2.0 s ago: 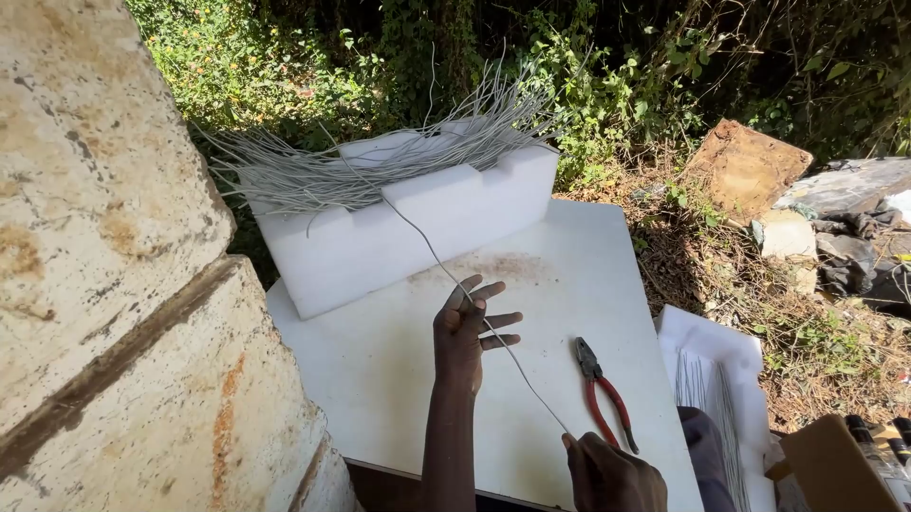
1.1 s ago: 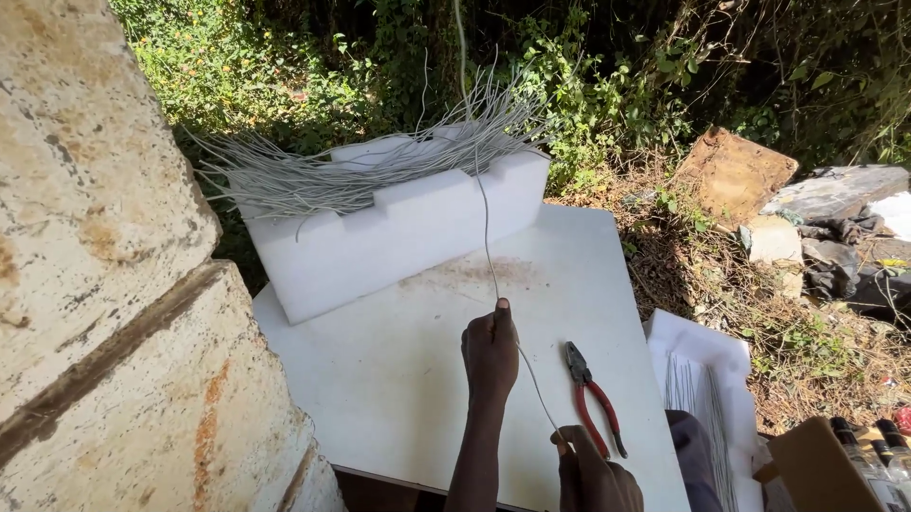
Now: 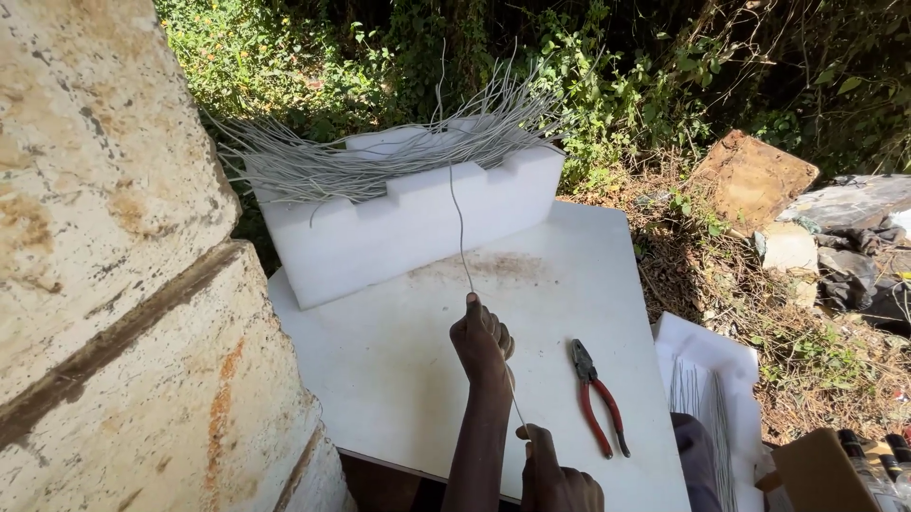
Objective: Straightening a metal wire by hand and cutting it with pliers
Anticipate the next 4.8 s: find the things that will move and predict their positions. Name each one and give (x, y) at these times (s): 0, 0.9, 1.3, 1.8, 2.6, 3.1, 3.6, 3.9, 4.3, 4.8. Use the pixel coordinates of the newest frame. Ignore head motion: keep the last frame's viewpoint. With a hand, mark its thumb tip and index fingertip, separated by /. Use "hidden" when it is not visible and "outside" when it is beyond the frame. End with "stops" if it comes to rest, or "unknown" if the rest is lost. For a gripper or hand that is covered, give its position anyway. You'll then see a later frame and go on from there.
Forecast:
thin grey metal wire: (468, 276) (496, 273) (470, 271) (500, 249) (527, 242) (525, 244) (508, 251) (505, 252) (505, 244) (498, 240)
left hand: (472, 294)/(479, 339) (517, 305)/(517, 273) (492, 297)/(496, 274) (521, 287)/(523, 333) (567, 308)/(562, 321) (564, 311)/(562, 319) (528, 296)/(542, 302) (526, 295)/(540, 302) (527, 294)/(540, 302) (515, 297)/(527, 310)
right hand: (544, 448)/(532, 435) (560, 431)/(537, 444) (549, 443)/(528, 459) (551, 389)/(531, 407) (572, 346)/(561, 375) (566, 349)/(549, 372) (556, 365)/(549, 402) (550, 371)/(546, 408) (555, 374)/(546, 415) (544, 377)/(555, 416)

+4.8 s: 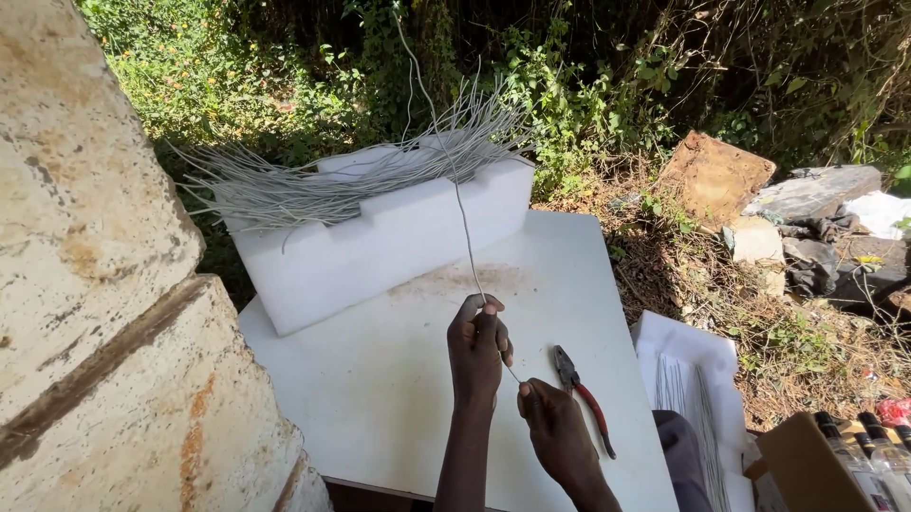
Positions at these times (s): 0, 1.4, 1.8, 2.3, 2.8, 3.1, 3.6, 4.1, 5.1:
thin grey metal wire: (470, 250) (473, 261) (461, 270) (442, 263) (443, 264) (421, 271) (428, 271) (420, 266) (478, 297)
left hand: (489, 305)/(502, 317) (497, 307)/(510, 308) (476, 301)/(495, 291) (459, 293)/(477, 290) (460, 297)/(477, 302) (442, 304)/(459, 300) (445, 300)/(465, 297) (441, 303)/(462, 306) (485, 305)/(504, 303)
right hand: (523, 382)/(537, 420) (543, 369)/(515, 402) (514, 402)/(510, 436) (505, 407)/(483, 438) (489, 415)/(500, 454) (493, 405)/(503, 448) (494, 406)/(502, 448) (486, 410)/(503, 451) (565, 411)/(551, 408)

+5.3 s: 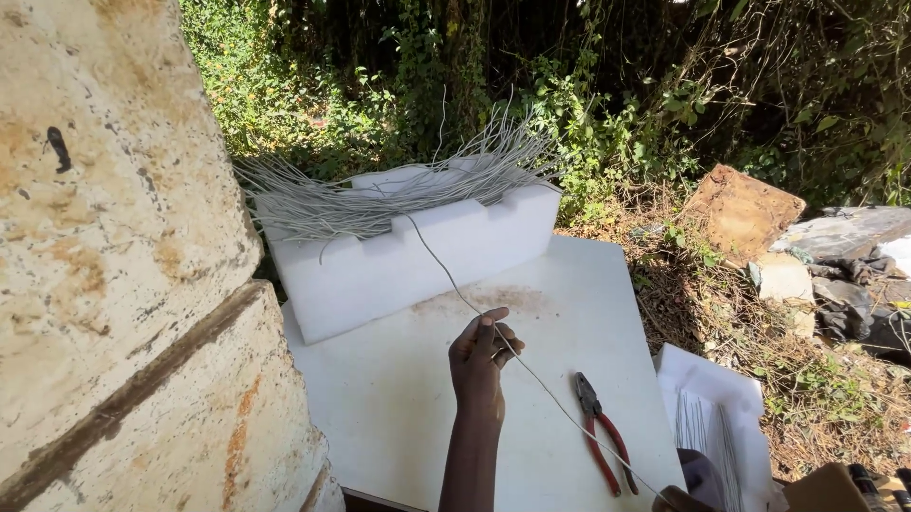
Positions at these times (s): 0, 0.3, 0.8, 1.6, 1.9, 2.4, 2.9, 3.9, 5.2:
thin grey metal wire: (508, 346) (563, 348) (557, 347) (559, 348) (573, 371) (568, 380) (571, 389) (584, 378) (569, 390)
left hand: (488, 317)/(508, 314) (552, 333)/(570, 342) (541, 322)/(562, 361) (550, 326)/(552, 339) (572, 353)/(575, 361) (562, 362)/(567, 375) (521, 330)/(528, 335) (578, 346)/(578, 383) (494, 321)/(515, 351)

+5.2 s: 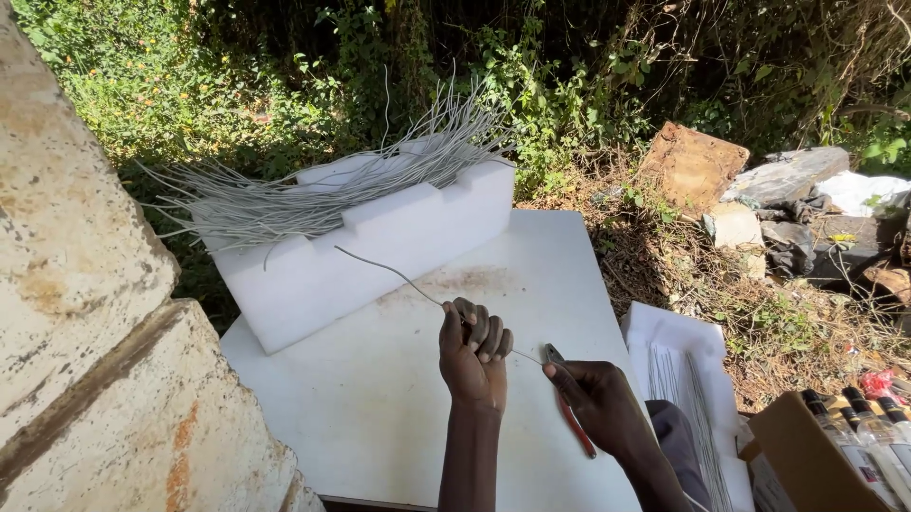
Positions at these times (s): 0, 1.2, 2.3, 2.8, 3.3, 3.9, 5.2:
thin grey metal wire: (530, 358) (542, 364) (539, 374) (574, 373) (588, 396) (578, 405) hidden
left hand: (449, 300)/(472, 328) (475, 296)/(509, 303) (480, 294)/(509, 323) (488, 297)/(501, 294) (463, 300)/(492, 308) (461, 294)/(491, 314) (476, 304)/(494, 298)
right hand: (545, 365)/(589, 400) (536, 361)/(577, 394) (537, 363)/(553, 407) (559, 370)/(584, 399) (557, 369)/(557, 389) (546, 379)/(546, 394) unknown

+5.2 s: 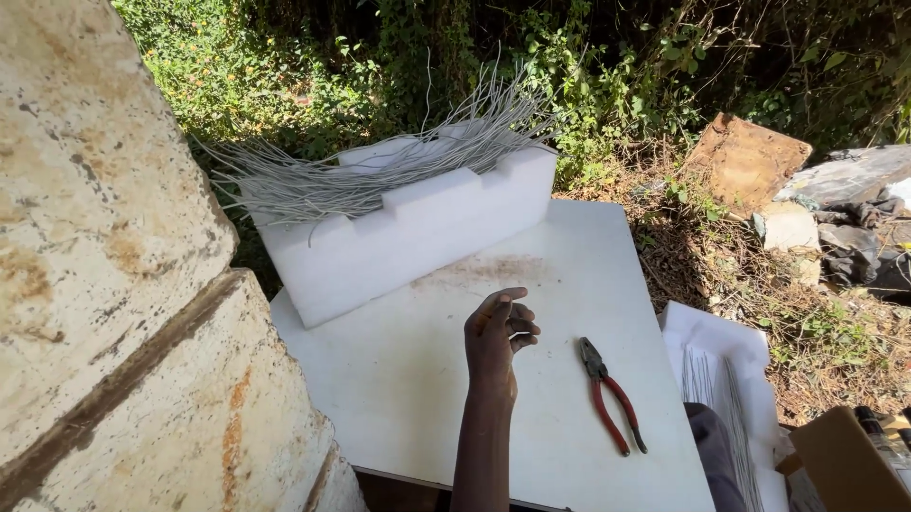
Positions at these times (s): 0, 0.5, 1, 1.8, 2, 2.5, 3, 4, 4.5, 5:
thin grey metal wire: hidden hidden hidden (665, 392) (653, 397) (640, 395) (668, 414) (658, 408) (657, 413) (644, 399)
left hand: (507, 299)/(526, 294) (515, 299)/(534, 293) (515, 299)/(534, 295) (491, 287)/(530, 306) (485, 285)/(520, 311) (480, 286)/(509, 323) (527, 296)/(533, 280) (511, 297)/(529, 305) (537, 297)/(553, 344) (527, 293)/(550, 338)

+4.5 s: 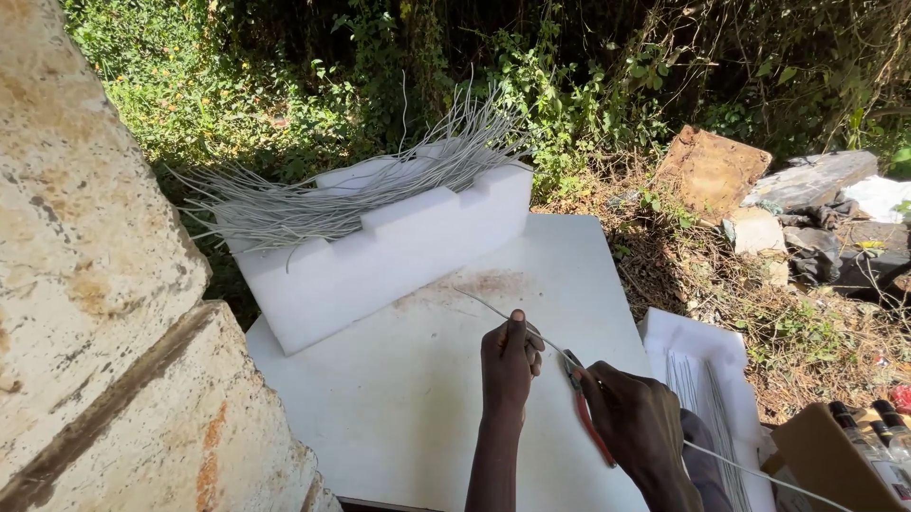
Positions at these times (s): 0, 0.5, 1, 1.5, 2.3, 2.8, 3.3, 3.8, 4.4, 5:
thin grey metal wire: (641, 418) (628, 405) (622, 403) (619, 398) (630, 404) (624, 401) (625, 391) (598, 407) (597, 399) (623, 414)
left hand: (518, 309)/(537, 355) (508, 306)/(534, 349) (544, 319)/(557, 340) (532, 309)/(554, 350) (580, 333)/(579, 349) (590, 349)/(584, 354) (565, 325)/(582, 321) (493, 305)/(523, 333) (477, 306)/(518, 322) (430, 321)/(449, 325)
right hand: (583, 374)/(605, 403) (577, 363)/(606, 406) (582, 364)/(609, 401) (584, 363)/(613, 404) (586, 364)/(618, 401) (591, 369)/(589, 390) (593, 364)/(593, 387) (567, 378)/(572, 403) (574, 382)/(572, 398) (542, 378)/(539, 389)

